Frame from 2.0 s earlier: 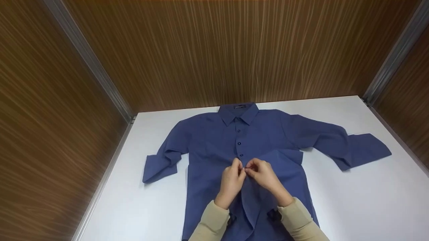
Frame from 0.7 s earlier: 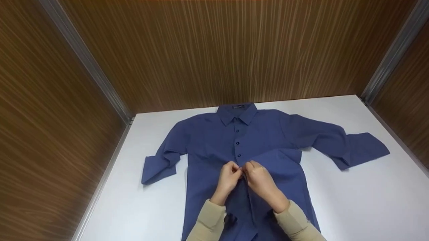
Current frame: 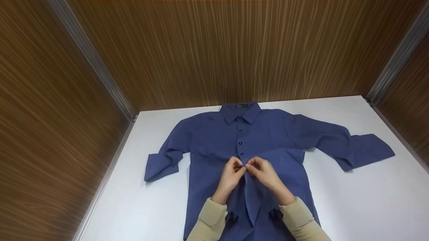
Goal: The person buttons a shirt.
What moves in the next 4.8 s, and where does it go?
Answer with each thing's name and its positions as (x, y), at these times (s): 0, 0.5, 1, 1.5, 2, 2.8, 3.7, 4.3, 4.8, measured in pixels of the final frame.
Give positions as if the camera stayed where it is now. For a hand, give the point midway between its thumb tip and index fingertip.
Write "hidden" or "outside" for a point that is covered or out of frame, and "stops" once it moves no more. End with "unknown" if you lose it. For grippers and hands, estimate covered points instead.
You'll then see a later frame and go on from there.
blue button-up shirt: (245, 163) (246, 170) stops
left hand: (247, 165) (249, 176) (251, 192) (251, 206) (248, 199) (243, 195) (254, 201) (255, 194) (254, 192)
right hand: (250, 165) (250, 184) (263, 199) (269, 205) (268, 204) (265, 202) (256, 199) (256, 194) (255, 193)

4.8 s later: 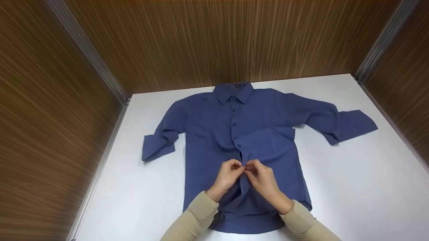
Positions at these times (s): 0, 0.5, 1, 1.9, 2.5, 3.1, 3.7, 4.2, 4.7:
left hand: (248, 166) (247, 165) (244, 166) (246, 164) (246, 162) (247, 162) (249, 216) (250, 217) (234, 213)
right hand: (249, 166) (249, 164) (248, 166) (252, 164) (251, 160) (247, 169) (259, 216) (257, 219) (263, 205)

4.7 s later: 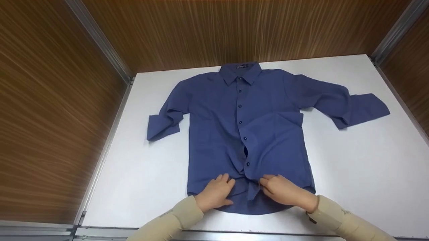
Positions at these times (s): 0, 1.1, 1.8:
left hand: (237, 192) (197, 193) (186, 187)
right hand: (266, 186) (304, 194) (318, 182)

